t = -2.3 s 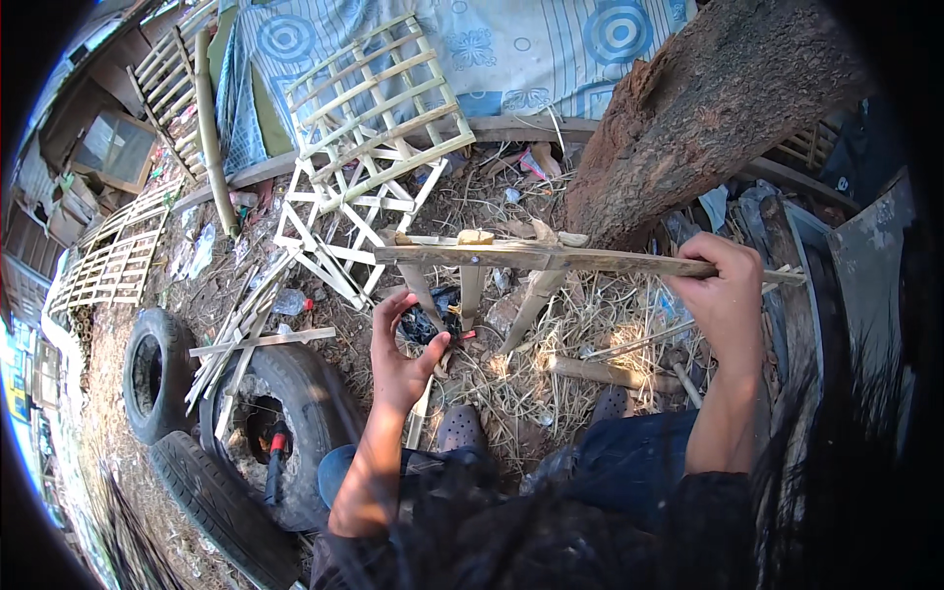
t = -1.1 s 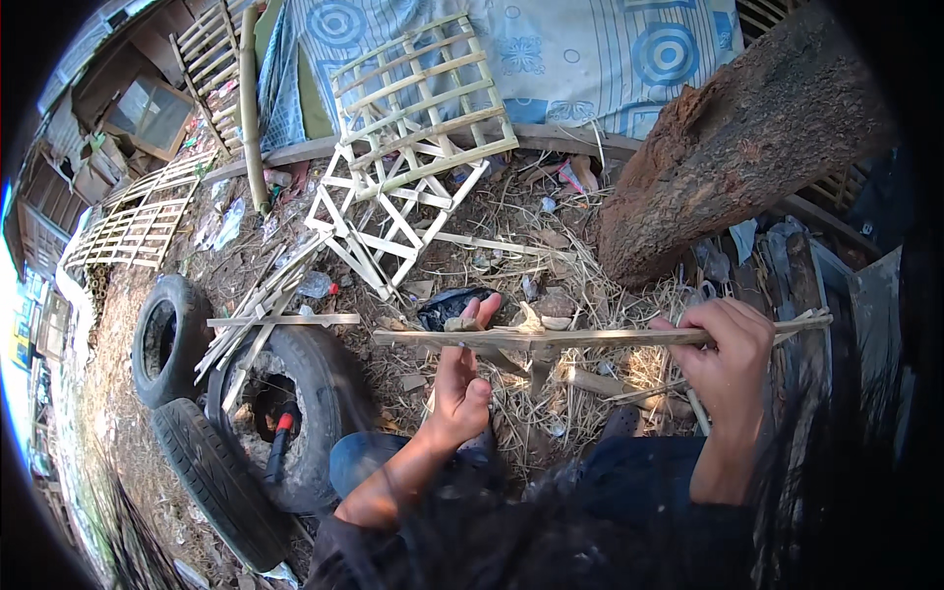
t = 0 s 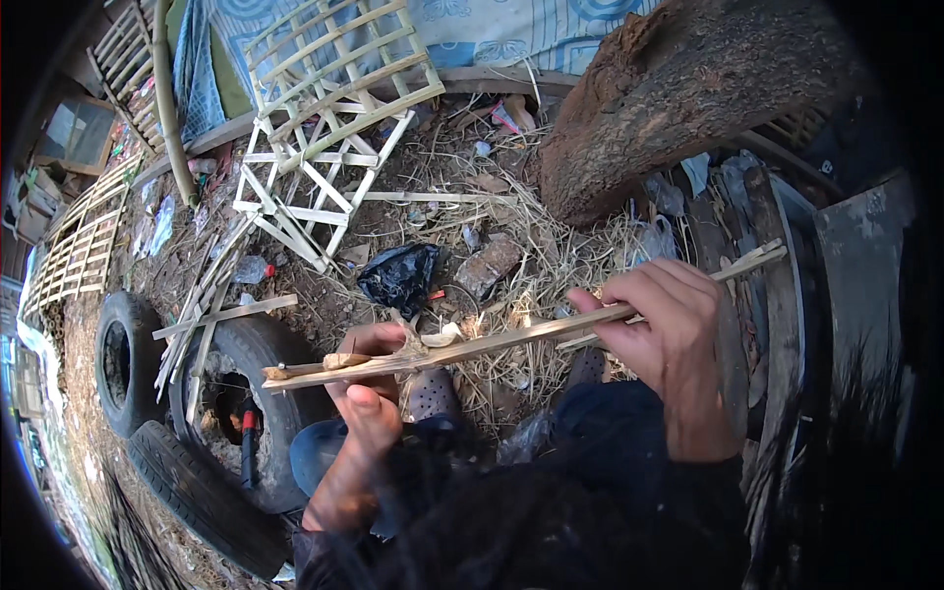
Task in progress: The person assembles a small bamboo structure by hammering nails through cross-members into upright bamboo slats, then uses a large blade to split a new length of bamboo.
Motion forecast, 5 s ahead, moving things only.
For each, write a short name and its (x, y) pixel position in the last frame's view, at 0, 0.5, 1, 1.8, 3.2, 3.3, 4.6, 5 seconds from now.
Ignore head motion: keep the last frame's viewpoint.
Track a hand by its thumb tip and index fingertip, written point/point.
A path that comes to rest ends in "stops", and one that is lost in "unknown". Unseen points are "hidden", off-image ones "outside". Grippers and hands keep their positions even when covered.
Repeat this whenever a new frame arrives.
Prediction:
bamboo frame with five slats on one crossbar: (509, 341) (563, 240) (554, 224) (543, 209) (429, 212) (430, 212) (474, 257) (480, 247)
left hand: (358, 406)/(389, 338) (479, 386)/(420, 310) (478, 411)/(469, 356) (483, 413)/(471, 361) (497, 468)/(492, 426) (499, 461)/(496, 416) (469, 422)/(463, 382) (489, 213)/(500, 194)
right hand: (584, 299)/(619, 304) (631, 255)/(654, 243) (631, 247)/(638, 230) (630, 234)/(637, 208) (494, 161)/(502, 160) (479, 167)/(487, 171) (464, 279)/(450, 270) (464, 281)/(451, 275)

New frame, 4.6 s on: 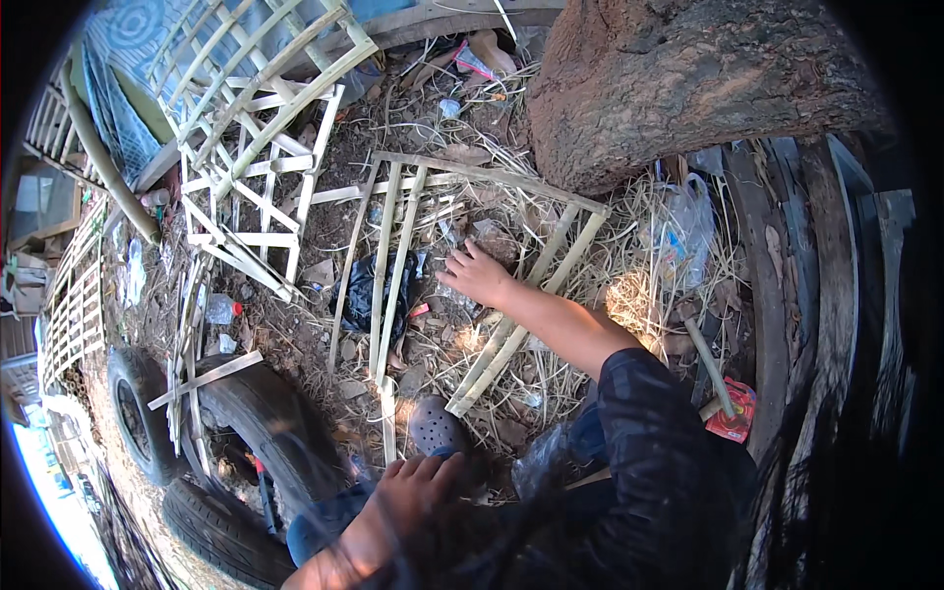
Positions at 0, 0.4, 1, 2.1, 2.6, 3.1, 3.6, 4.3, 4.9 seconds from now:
bamboo frame with five slats on one crossbar: (465, 251) (469, 239) (466, 245) (461, 317) (457, 323) (462, 327) (448, 334) (444, 337) (445, 327)
reddish brick: (487, 260) (489, 249) (497, 254) (459, 290) (491, 279) (489, 277) (491, 283) (484, 291) (484, 291)
left hand: (466, 507)/(456, 456) (469, 206)/(481, 175) (469, 187)/(464, 169) (457, 264)/(444, 246) (484, 291)/(451, 274) (506, 313)/(457, 275) (510, 318)/(463, 284) (363, 521)/(324, 455) (412, 529)/(387, 484)
right hand: (455, 280)/(438, 271) (456, 282)/(440, 276) (481, 294)/(459, 294) (490, 315)/(469, 314) (527, 329)/(567, 293) (534, 330)/(584, 285) (527, 340)/(563, 297) (520, 364)/(566, 316) (524, 379)/(559, 325)

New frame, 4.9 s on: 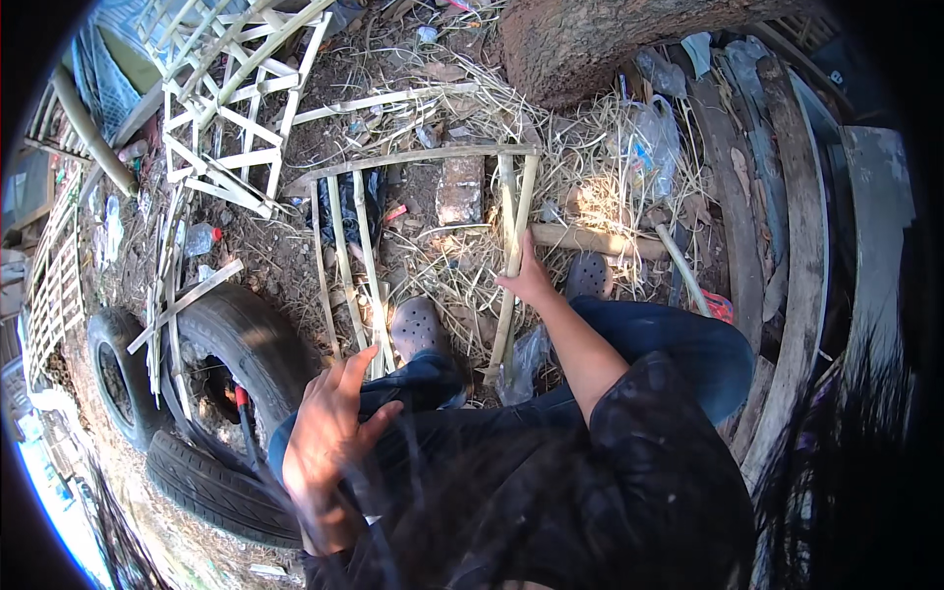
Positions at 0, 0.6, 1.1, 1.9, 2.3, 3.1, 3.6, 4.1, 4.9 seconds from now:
wide split bamboo length: (379, 332) (379, 332) (379, 332) (379, 332) (379, 332) (379, 332) (379, 332) (345, 456) (225, 289)
left hand: (396, 407)/(369, 348) (409, 399)/(387, 339) (407, 397)/(387, 339) (398, 398)/(378, 338) (395, 398)/(372, 345) (300, 405)/(302, 402) (400, 436)/(379, 434) (396, 469)/(383, 465) (279, 545)/(271, 468)
right hand: (501, 282)/(533, 228) (505, 275)/(519, 259) (506, 271)/(517, 250) (528, 267)/(545, 244) (421, 294)/(430, 275) (530, 276)/(529, 251) (595, 290)/(587, 268) (591, 307)/(586, 281) (546, 371)/(521, 279)

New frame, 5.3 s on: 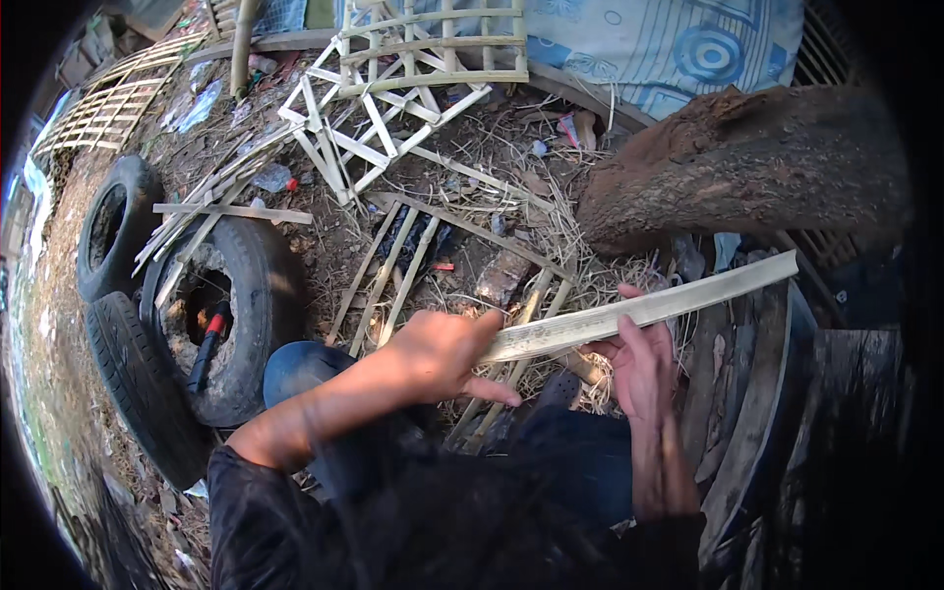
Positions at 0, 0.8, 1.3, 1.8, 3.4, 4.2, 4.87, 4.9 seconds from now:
wide split bamboo length: (627, 313) (604, 314) (598, 249) (505, 210) (537, 174) (568, 294) (545, 269) (544, 268)
left hand: (515, 402)/(486, 332) (541, 376)/(544, 413) (520, 391)/(531, 328) (476, 284)/(456, 223) (462, 343)/(454, 334) (447, 389)/(427, 393) (488, 397)/(464, 398) (492, 395)/(468, 396)
right hand: (631, 316)/(623, 285) (595, 339)/(585, 323) (593, 344)/(582, 329) (586, 345)/(579, 331) (553, 492)/(559, 493) (565, 508)/(575, 510) (645, 529)/(647, 532) (660, 520)/(662, 522)

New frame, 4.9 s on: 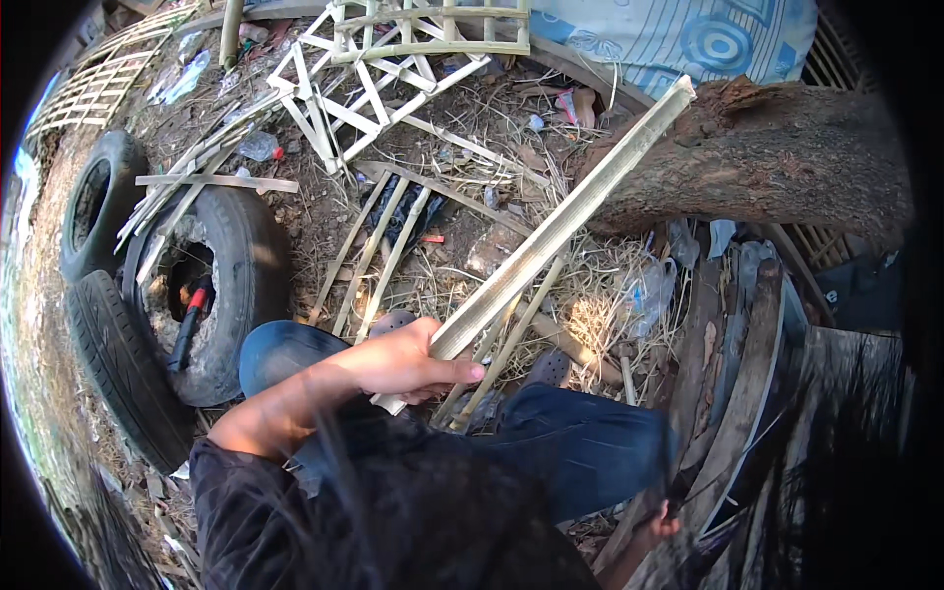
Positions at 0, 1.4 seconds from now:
wide split bamboo length: (543, 243) (619, 318)
left hand: (488, 375)/(464, 375) (516, 437)/(482, 413)
right hand: (653, 505)/(655, 508) (700, 294)/(711, 313)

